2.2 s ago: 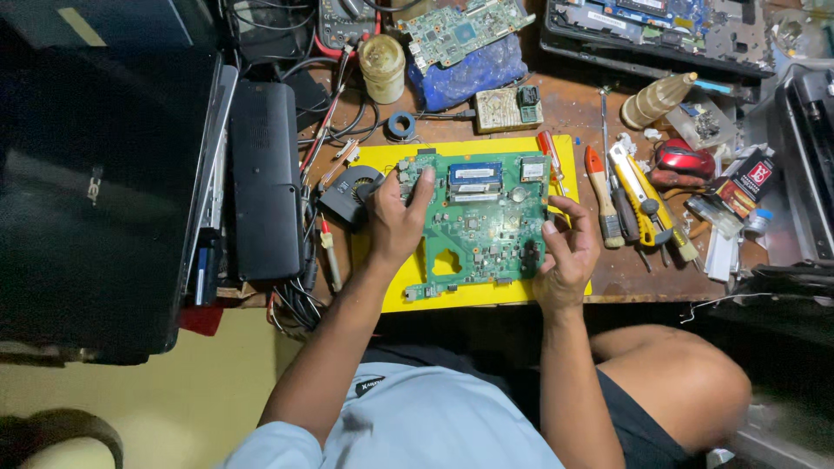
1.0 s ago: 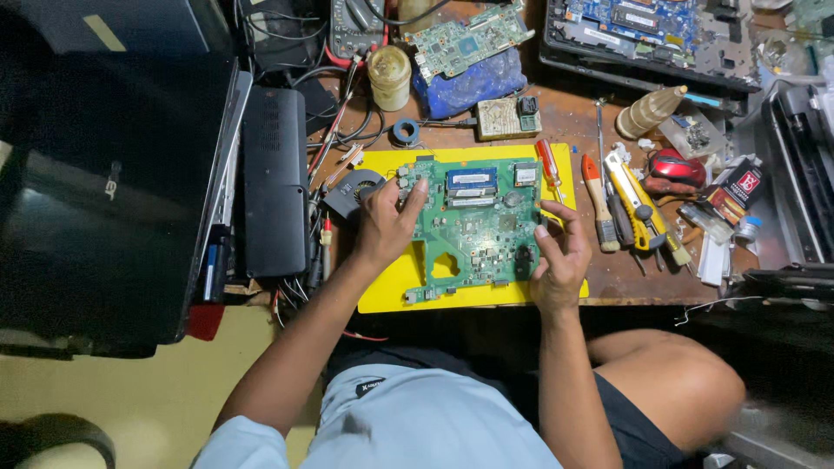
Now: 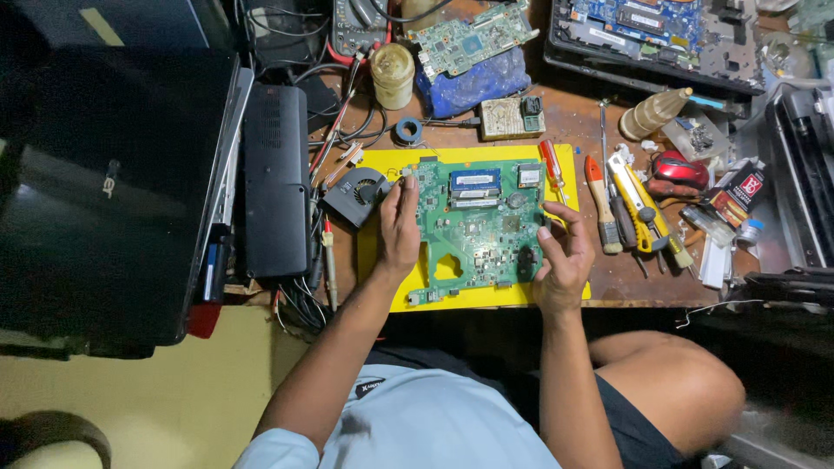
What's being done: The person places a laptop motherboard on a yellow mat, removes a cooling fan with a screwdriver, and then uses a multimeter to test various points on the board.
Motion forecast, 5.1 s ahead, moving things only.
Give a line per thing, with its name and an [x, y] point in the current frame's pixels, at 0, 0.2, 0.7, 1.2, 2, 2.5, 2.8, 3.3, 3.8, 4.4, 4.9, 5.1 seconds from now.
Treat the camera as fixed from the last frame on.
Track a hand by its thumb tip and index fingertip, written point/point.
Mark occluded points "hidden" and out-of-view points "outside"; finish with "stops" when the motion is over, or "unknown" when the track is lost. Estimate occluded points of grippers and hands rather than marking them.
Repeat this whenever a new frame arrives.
green laptop motherboard: [476, 227] [474, 226] [475, 227] [475, 226] [475, 227] [475, 225] [481, 231] [475, 240] [468, 248] [433, 270] stops
red-tipped multimeter probe: [330, 261] [330, 261] [330, 261] [330, 261] [330, 261] [330, 261] [330, 261] [330, 261] [330, 261] [330, 261] [321, 251] [318, 248]
left hand: [417, 181]/[429, 192] [418, 187]/[427, 201] [426, 189]/[427, 201] [424, 189]/[425, 206] [407, 185]/[423, 180] [412, 188]/[411, 170] [420, 193]/[415, 175] [428, 200]/[420, 174] [422, 203]/[428, 193] [335, 237]/[323, 224] [307, 256]/[279, 237] [286, 257]/[277, 237]
right hand: [540, 231]/[549, 204] [540, 231]/[549, 206] [539, 231]/[548, 206] [539, 230]/[547, 205] [539, 230]/[548, 205] [538, 226]/[547, 205] [537, 228]/[543, 212] [527, 235]/[530, 224] [523, 238]/[525, 225] [378, 252]/[379, 252] [338, 262]/[340, 236] [320, 253]/[331, 241]

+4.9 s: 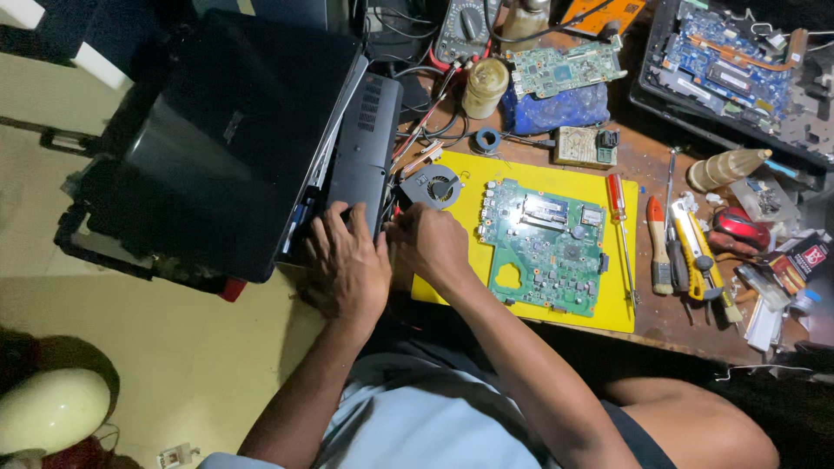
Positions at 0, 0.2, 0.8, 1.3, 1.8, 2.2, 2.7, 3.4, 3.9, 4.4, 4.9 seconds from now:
red-tipped multimeter probe: [398, 229] [393, 226] [389, 203] [421, 209] [519, 217] [478, 197] [432, 174] [423, 154] [433, 146] [438, 177] [536, 278]
black-tipped multimeter probe: hidden hidden hidden [410, 198] [506, 204] [495, 208] [431, 170] [422, 153] [432, 145] [434, 174] [520, 259]
left hand: [379, 233]/[361, 209] [361, 229]/[358, 209] [356, 231]/[354, 206] [366, 232]/[362, 215] [502, 213]/[504, 213] [498, 222]/[489, 240] [451, 177]/[451, 204] [441, 164]/[442, 184] [450, 157]/[447, 180] [459, 181]/[455, 212] [519, 261]/[524, 250]
right hand: [402, 246]/[407, 222] [390, 233]/[400, 225] [367, 201]/[391, 213] [411, 196]/[416, 209] [513, 204]/[502, 215] [518, 197]/[498, 214] [475, 142]/[469, 143] [425, 29]/outside [413, 27]/outside [466, 119]/[452, 84] [536, 260]/[531, 240]

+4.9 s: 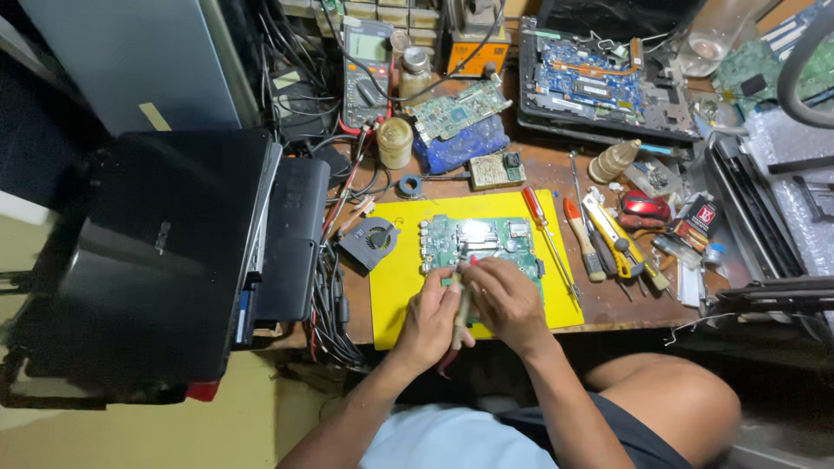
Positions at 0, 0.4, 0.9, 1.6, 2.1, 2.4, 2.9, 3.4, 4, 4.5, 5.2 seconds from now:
red-tipped multimeter probe: [464, 300] [568, 285] [564, 290] [513, 314] [504, 300] [542, 287] [538, 289] [557, 307] [581, 324] [589, 317] [543, 335]
black-tipped multimeter probe: [456, 284] [431, 271] [408, 237] [458, 297] [429, 279] [391, 261] [387, 272] [392, 268] [408, 282] [407, 281] [452, 301]
left hand: [454, 287]/[459, 275] [430, 272]/[431, 259] [408, 248]/[404, 227] [451, 293]/[453, 266] [442, 275]/[458, 269] [405, 252]/[412, 241] [399, 263]/[410, 254] [420, 263]/[420, 255] [435, 281]/[437, 274] [434, 281]/[435, 277] [477, 303]/[476, 297]
right hand: [468, 282]/[458, 265] [554, 263]/[538, 250] [577, 270]/[537, 268] [481, 298]/[481, 287] [472, 280]/[470, 269] [527, 259]/[527, 246] [524, 264]/[520, 250] [585, 299]/[519, 271] [626, 312]/[562, 310] [614, 307]/[571, 292] [503, 320]/[502, 309]

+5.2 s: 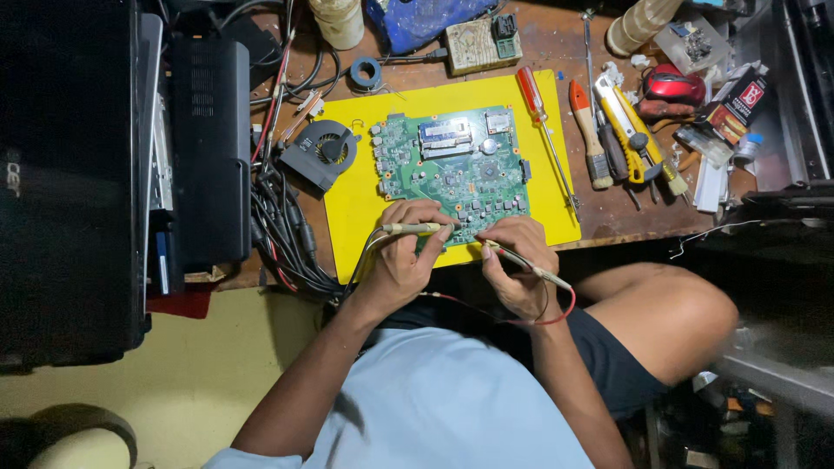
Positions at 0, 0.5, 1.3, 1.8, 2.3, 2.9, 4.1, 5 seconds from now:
red-tipped multimeter probe: [526, 264] [519, 264] [519, 261] [520, 256] [516, 260] [460, 215] stops
black-tipped multimeter probe: [417, 229] [426, 232] [428, 229] [424, 228] [423, 229] [364, 201] [372, 199] [374, 197]
left hand: [448, 230]/[447, 223] [453, 231]/[449, 226] [454, 229]/[450, 229] [452, 229]/[447, 228] [451, 231]/[446, 229] [393, 191]/[387, 190] [395, 190]/[392, 191] [398, 190]/[395, 191]
right hand: [479, 248]/[479, 235] [476, 245]/[475, 235] [475, 243]/[474, 232] [477, 240]/[476, 227] [472, 241]/[471, 229] [427, 199]/[431, 188] stops

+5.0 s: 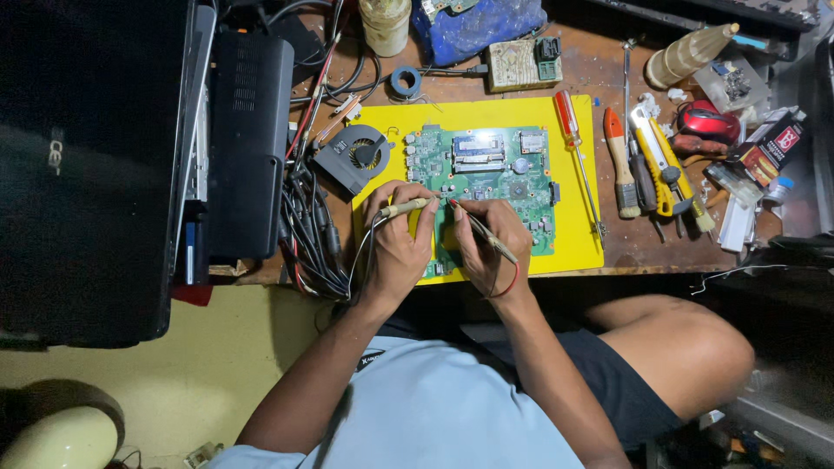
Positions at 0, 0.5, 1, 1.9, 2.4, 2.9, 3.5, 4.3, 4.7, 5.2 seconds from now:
red-tipped multimeter probe: [485, 232] [484, 234] [483, 235] [483, 235] [469, 239] [468, 238] [469, 240] [562, 229] [547, 233] [543, 233]
black-tipped multimeter probe: [407, 207] [407, 208] [408, 207] [382, 204] [385, 208] [391, 210] [394, 208] [431, 199] [466, 191] [468, 191]
left hand: [432, 202]/[429, 203] [431, 203]/[429, 202] [431, 203]/[428, 202] [412, 197]/[412, 196] [410, 198]/[411, 194] [416, 203]/[417, 201] [416, 202]/[417, 200] [459, 196]/[461, 194] [488, 194]/[490, 192] [492, 194]/[490, 190]
right hand: [460, 210]/[462, 208] [459, 211]/[461, 210] [461, 212]/[461, 210] [461, 212]/[462, 210] [445, 220]/[444, 210] [443, 222]/[443, 211] [443, 221]/[439, 211] [534, 201]/[538, 193] [518, 207]/[522, 203] [517, 209]/[520, 202]

